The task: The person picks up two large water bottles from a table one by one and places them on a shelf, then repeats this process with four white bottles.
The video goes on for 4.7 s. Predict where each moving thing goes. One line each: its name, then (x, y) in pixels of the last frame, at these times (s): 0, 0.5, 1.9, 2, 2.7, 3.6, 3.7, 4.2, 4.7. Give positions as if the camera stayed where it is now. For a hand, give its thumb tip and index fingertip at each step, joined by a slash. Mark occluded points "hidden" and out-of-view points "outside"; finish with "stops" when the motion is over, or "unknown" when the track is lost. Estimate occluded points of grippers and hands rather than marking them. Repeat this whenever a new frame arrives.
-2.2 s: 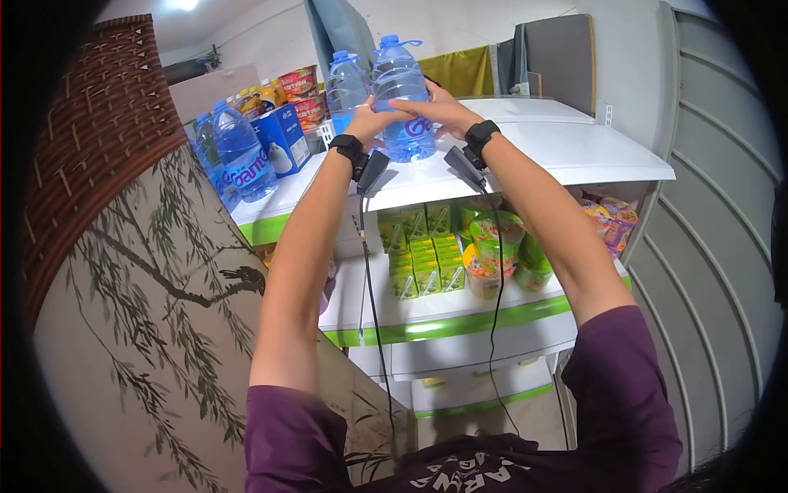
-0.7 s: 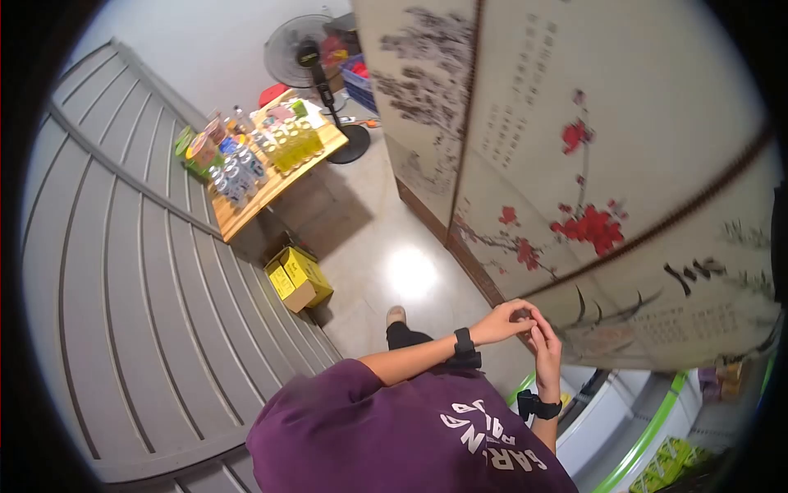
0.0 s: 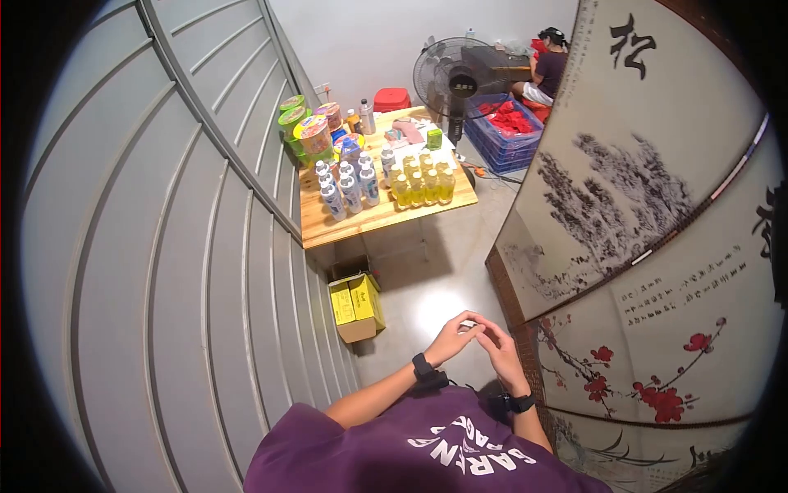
large blue water bottle: (351, 154) (351, 154) (354, 156) (354, 159) (354, 156) (370, 110) (383, 111) (496, 174) (588, 331)
left hand: (482, 328)/(484, 321) (443, 255)/(439, 245) (351, 159)/(347, 149) (354, 163)/(348, 151) (355, 160)/(350, 152) (371, 111)/(364, 100) (382, 115)/(380, 99) (484, 192)/(500, 164) (562, 334)/(600, 320)
right hand: (479, 335)/(476, 321) (448, 248)/(440, 242) (359, 154)/(358, 149) (359, 158)/(359, 151) (363, 156)/(354, 149) (369, 117)/(382, 106) (380, 119)/(397, 108) (483, 183)/(518, 174) (575, 333)/(604, 348)

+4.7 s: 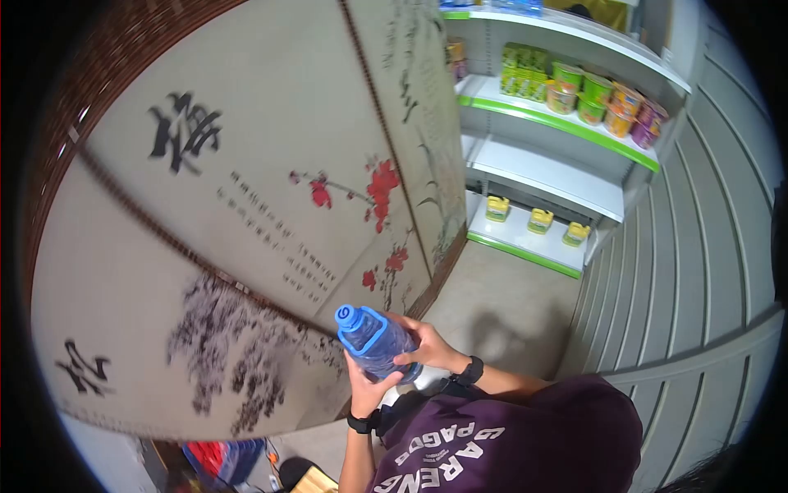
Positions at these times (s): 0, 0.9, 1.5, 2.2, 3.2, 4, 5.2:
large blue water bottle: (378, 344) (461, 113) (492, 0) outside outside outside outside
left hand: (401, 372)/(360, 335) (473, 126)/(457, 105) (501, 2)/outside outside outside (492, 41)/(479, 25) (435, 372)/(416, 380)
right hand: (393, 363)/(382, 315) (467, 126)/(482, 105) (503, 15)/(514, 1) outside (497, 5)/outside (479, 50)/(475, 39) (443, 383)/(417, 389)

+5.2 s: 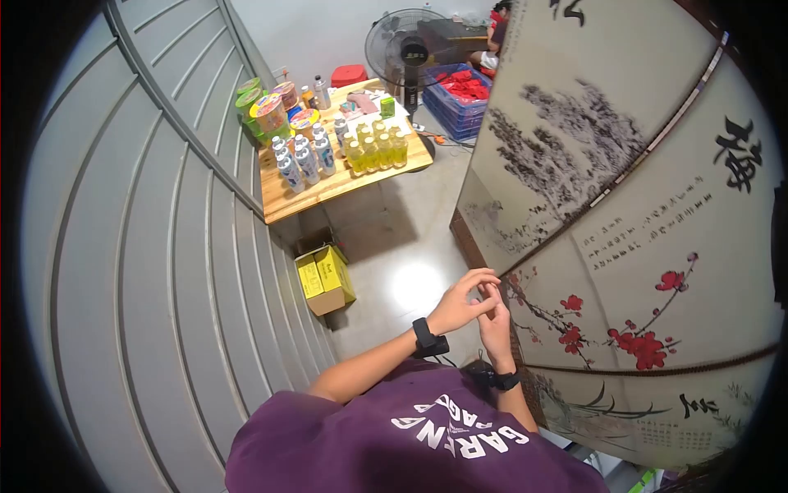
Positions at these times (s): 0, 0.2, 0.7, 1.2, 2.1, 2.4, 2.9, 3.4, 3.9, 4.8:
white drink bottle with blue label: (307, 165) (307, 165) (307, 165) (307, 165) (304, 162) (307, 166) (304, 162) (359, 164) (470, 253) (588, 465)
left hand: (496, 300)/(497, 281) (452, 272)/(450, 253) (390, 203)/(377, 188) (368, 177)/(367, 172) (318, 180)/(301, 174) (319, 180)/(301, 176) (315, 171)/(309, 168) (359, 181)/(361, 174) (458, 263)/(463, 254) (580, 459)/(587, 462)
right hand: (475, 303)/(483, 279) (439, 281)/(442, 257) (385, 213)/(380, 191) (366, 173)/(357, 167) (318, 173)/(317, 160) (318, 178)/(314, 162) (315, 170)/(313, 154) (362, 174)/(371, 165) (459, 268)/(483, 260) (568, 463)/(576, 476)

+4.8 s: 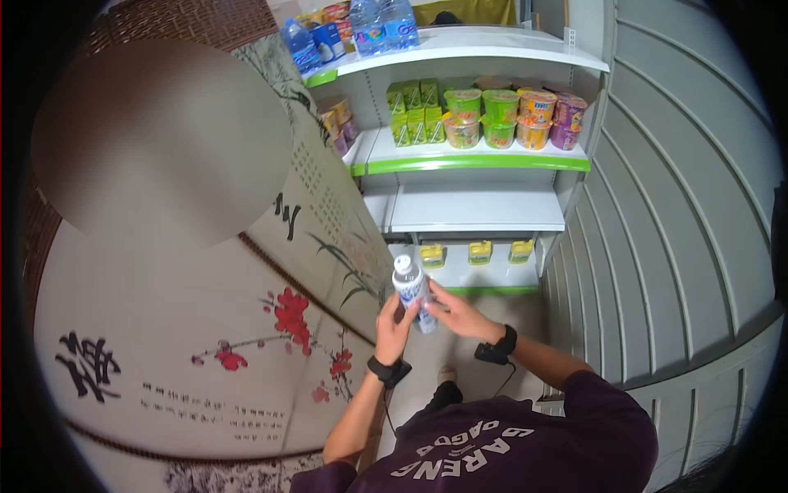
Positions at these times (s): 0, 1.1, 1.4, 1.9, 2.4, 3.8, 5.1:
white drink bottle with blue label: (415, 295) outside (452, 6) (442, 10) (442, 12) hidden hidden
left hand: (417, 304)/(412, 291) outside outside/(444, 2) outside/(444, 4) outside/(444, 4) (418, 226)/(414, 229) outside
right hand: (428, 307)/(426, 277) (458, 1)/outside (447, 8)/(448, 2) (441, 15)/(446, 7) (439, 15)/(446, 7) (416, 207)/(397, 201) outside

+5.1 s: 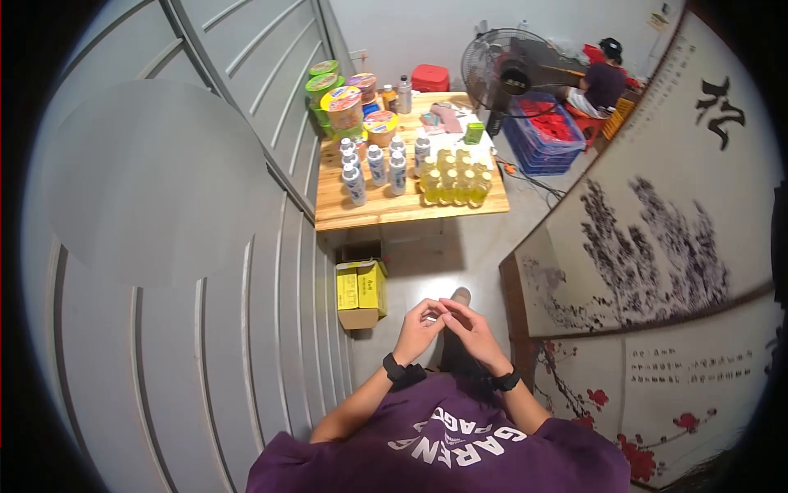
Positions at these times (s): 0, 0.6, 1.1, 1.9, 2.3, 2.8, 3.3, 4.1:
white drink bottle with blue label: (398, 175) (398, 175) (396, 173) (397, 168) (409, 159) (519, 208) (589, 366) outside
left hand: (448, 318)/(445, 313) (402, 192)/(400, 186) (396, 190)/(383, 176) (395, 179)/(393, 169) (407, 169)/(405, 154) (508, 219)/(515, 199) (577, 368)/(595, 352) outside
right hand: (447, 318)/(442, 301) (413, 178)/(409, 169) (406, 184)/(407, 171) (400, 171)/(402, 159) (412, 170)/(419, 154) (513, 222)/(538, 213) (578, 374)/(596, 372) outside

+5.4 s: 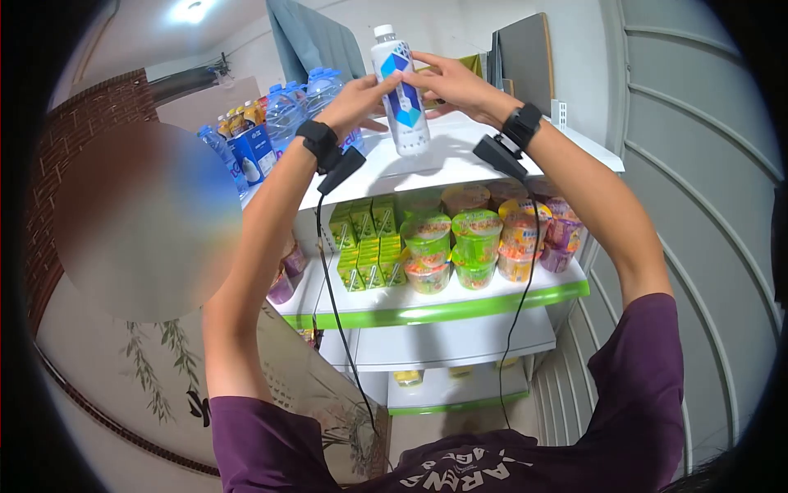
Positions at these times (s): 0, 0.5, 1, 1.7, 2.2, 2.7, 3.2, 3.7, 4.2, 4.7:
white drink bottle with blue label: (400, 91) (396, 107) (393, 107) (392, 108) (389, 106) (389, 106) hidden hidden hidden hidden
left hand: (399, 72)/(397, 85) (396, 91)/(392, 95) (400, 102)/(395, 98) (398, 114)/(382, 104) (378, 126)/(377, 113) (387, 366)/(368, 347) outside unknown
right hand: (402, 77)/(407, 60) (399, 109)/(396, 82) (397, 113)/(399, 87) (395, 115)/(400, 88) (388, 127)/(385, 116) (391, 363)/(374, 343) outside unknown

